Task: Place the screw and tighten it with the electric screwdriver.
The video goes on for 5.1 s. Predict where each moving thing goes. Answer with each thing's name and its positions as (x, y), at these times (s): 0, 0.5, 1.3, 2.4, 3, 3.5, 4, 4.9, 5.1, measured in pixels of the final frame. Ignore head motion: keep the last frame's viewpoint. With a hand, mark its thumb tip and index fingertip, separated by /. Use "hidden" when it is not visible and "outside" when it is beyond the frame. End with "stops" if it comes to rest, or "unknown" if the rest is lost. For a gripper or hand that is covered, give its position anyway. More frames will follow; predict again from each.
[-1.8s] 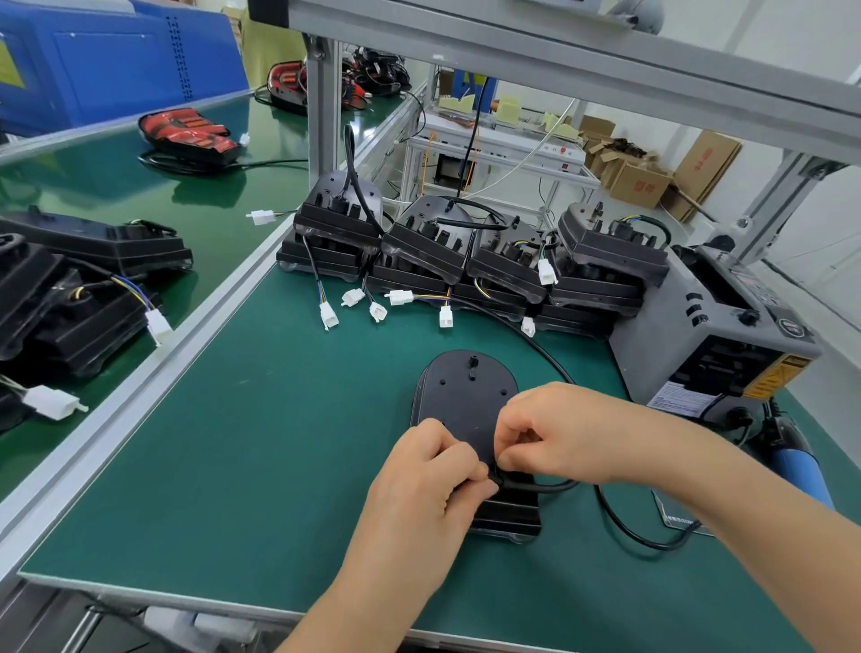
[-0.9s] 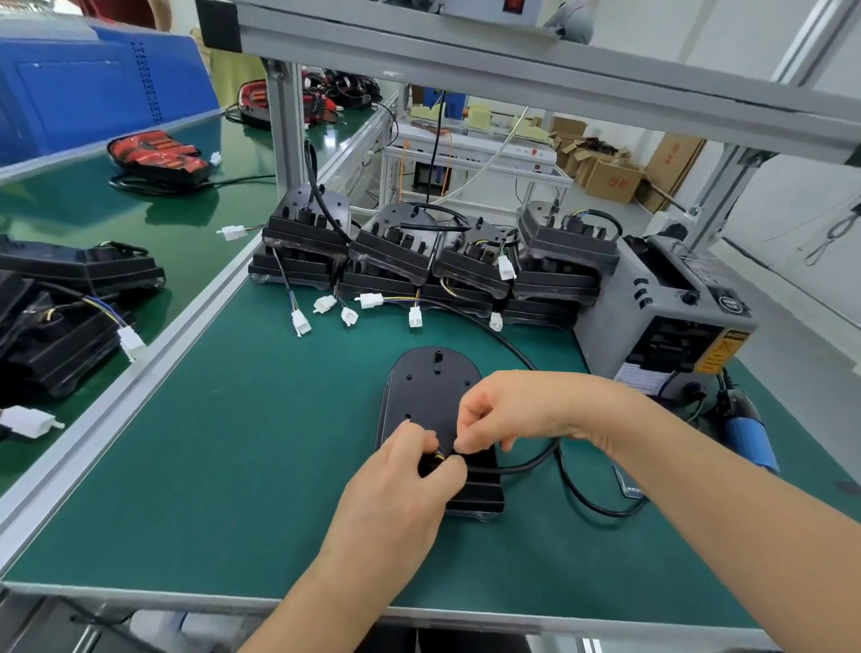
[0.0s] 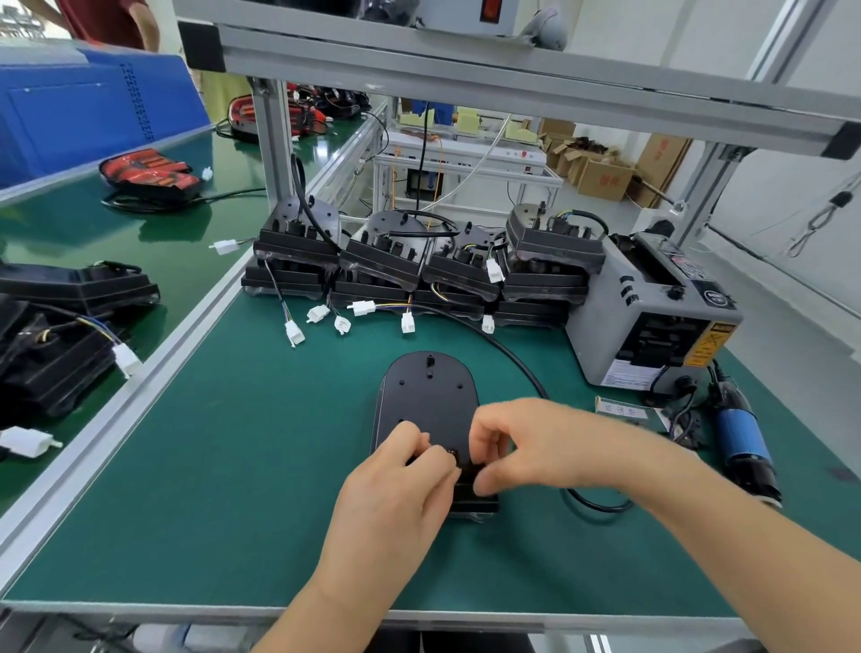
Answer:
blue and black electric screwdriver: (740, 436) (740, 436) (735, 446) (627, 309) (537, 290) (521, 291) (508, 291) (495, 292) (509, 284)
right hand: (469, 483)/(475, 461) (463, 471)/(474, 461) (703, 437)/(738, 424) (628, 245)/(618, 262) (524, 241)/(530, 251) (505, 243)/(507, 253) (486, 246)/(493, 259) (458, 258)/(470, 265) (470, 253)/(487, 250)

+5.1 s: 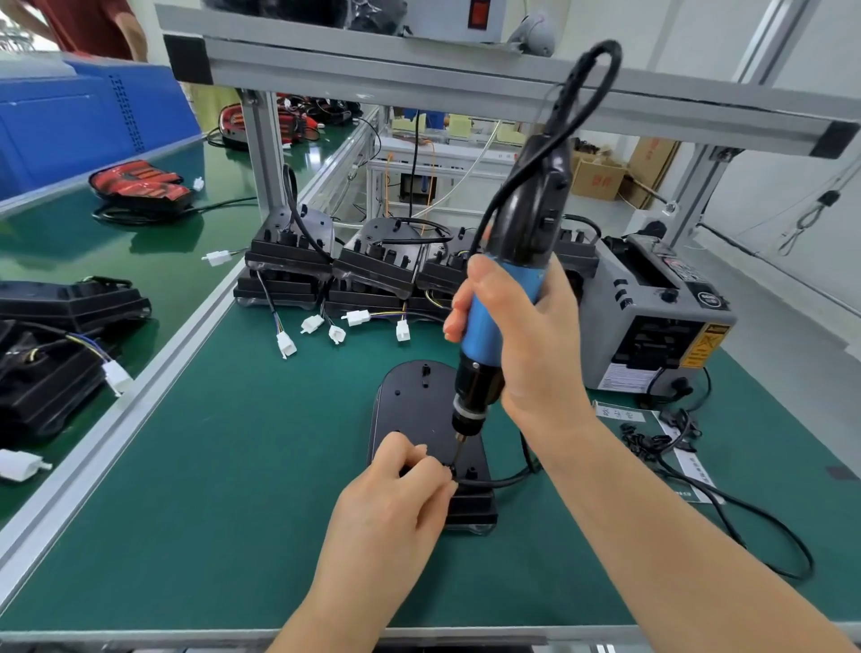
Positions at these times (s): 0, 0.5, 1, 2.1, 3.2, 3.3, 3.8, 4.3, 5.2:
blue and black electric screwdriver: (500, 296) (704, 373) (808, 474) (733, 439) hidden hidden hidden (732, 434) (732, 434)
left hand: (443, 486)/(433, 495) (450, 498)/(457, 481) (447, 497)/(454, 479) (446, 498)/(453, 482) (448, 500)/(454, 480) (446, 499)/(453, 481) (448, 501)/(455, 483) (455, 502)/(460, 467) (380, 443)/(383, 409)
right hand: (461, 265)/(478, 262) (631, 367)/(653, 334) (745, 456)/(792, 473) (745, 412)/(760, 415) (656, 343)/(651, 349) (651, 344)/(652, 349) (653, 343)/(663, 347) (591, 366)/(610, 375) (399, 434)/(404, 436)

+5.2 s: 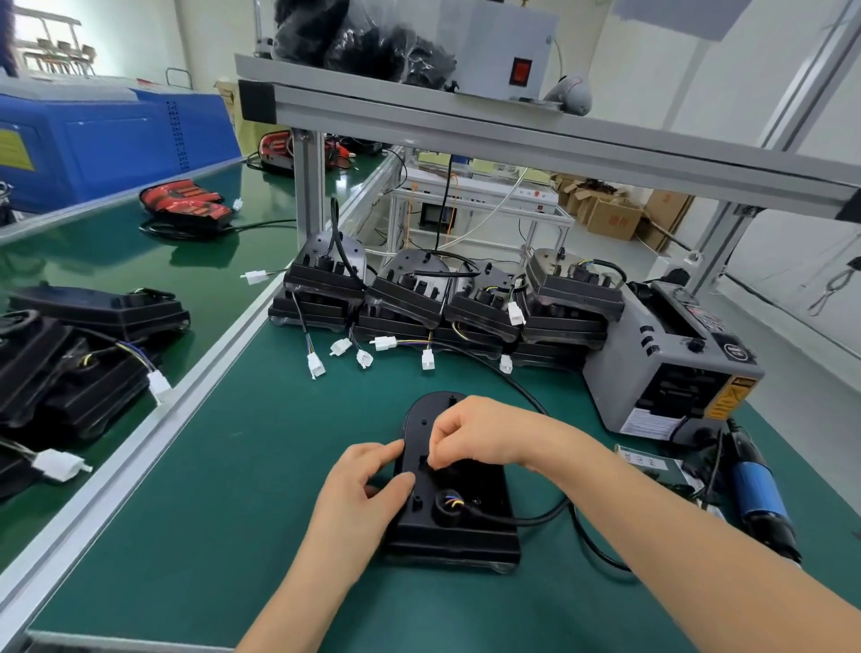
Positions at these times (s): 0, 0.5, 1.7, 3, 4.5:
left hand: (408, 471)/(412, 438) (410, 473)/(417, 438) (370, 525)/(419, 484) (364, 520)/(430, 459) (374, 362)/(357, 292)
right hand: (426, 464)/(431, 466) (426, 459)/(436, 460) (438, 451)/(445, 453) (488, 458)/(452, 447) (515, 384)/(508, 380)

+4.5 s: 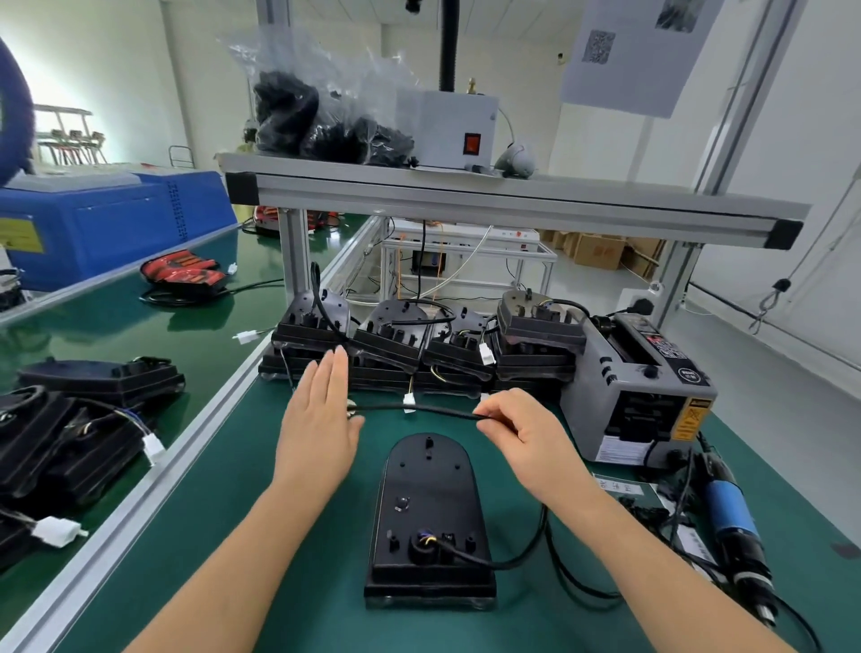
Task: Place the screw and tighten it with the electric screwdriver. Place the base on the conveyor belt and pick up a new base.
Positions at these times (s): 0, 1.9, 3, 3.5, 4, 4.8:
black plastic base with cable: (430, 518) (371, 504) hidden hidden (175, 351) (175, 351)
black plastic base with cable: (541, 322) (541, 322) (541, 322) (541, 322) (541, 322) (530, 307)
left hand: (352, 410)/(333, 347) (370, 540)/(341, 515) unknown
right hand: (481, 421)/(473, 417) (409, 486)/(398, 448) unknown

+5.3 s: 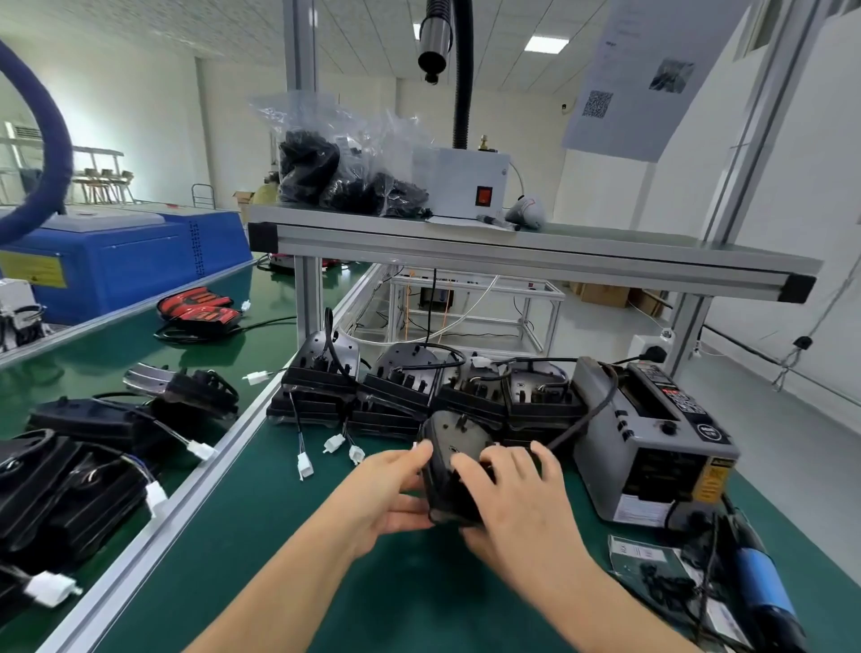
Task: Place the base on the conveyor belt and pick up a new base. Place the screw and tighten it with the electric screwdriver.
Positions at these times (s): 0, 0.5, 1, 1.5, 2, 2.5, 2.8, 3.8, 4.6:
black plastic base with cable: (460, 464) (418, 546) (426, 592) (426, 598) (433, 602) (437, 602) (437, 602) (433, 603) (429, 608)
left hand: (433, 443)/(444, 465) (395, 552)/(403, 541) (384, 601)/(415, 584) (428, 586)/(436, 537) (457, 620)/(481, 609) (459, 623)/(483, 614) (456, 631)/(471, 645) (447, 651)/(443, 645) (460, 633)/(460, 613)
right hand: (469, 550)/(462, 470) outside/(403, 548) outside/(451, 607) outside/(436, 592) (615, 621)/(600, 622) (742, 581)/(719, 571) (651, 545)/(641, 524) (730, 594)/(732, 594) (466, 633)/(459, 641)

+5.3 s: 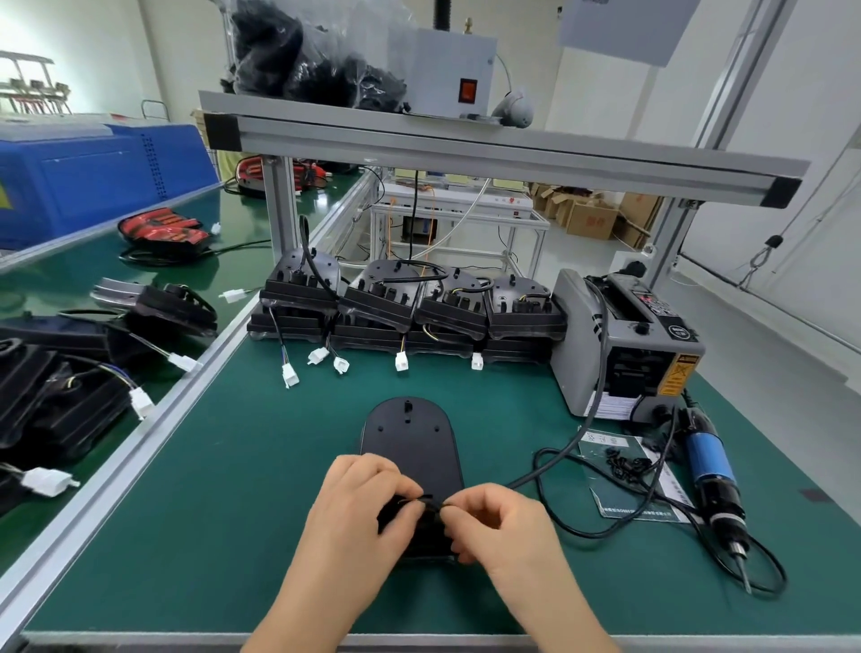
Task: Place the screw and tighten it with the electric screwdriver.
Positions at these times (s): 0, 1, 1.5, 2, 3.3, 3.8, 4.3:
left hand: (420, 508)/(423, 498) (416, 497)/(422, 509) (415, 495)/(421, 511) (417, 507)/(422, 516) (431, 509)/(429, 513) (440, 509)/(430, 512) (431, 482)/(440, 500)
right hand: (441, 516)/(441, 520) (444, 510)/(451, 524) (437, 502)/(444, 515) (428, 511)/(449, 500) (438, 510)/(450, 503) (438, 512)/(448, 512) (433, 493)/(432, 501)

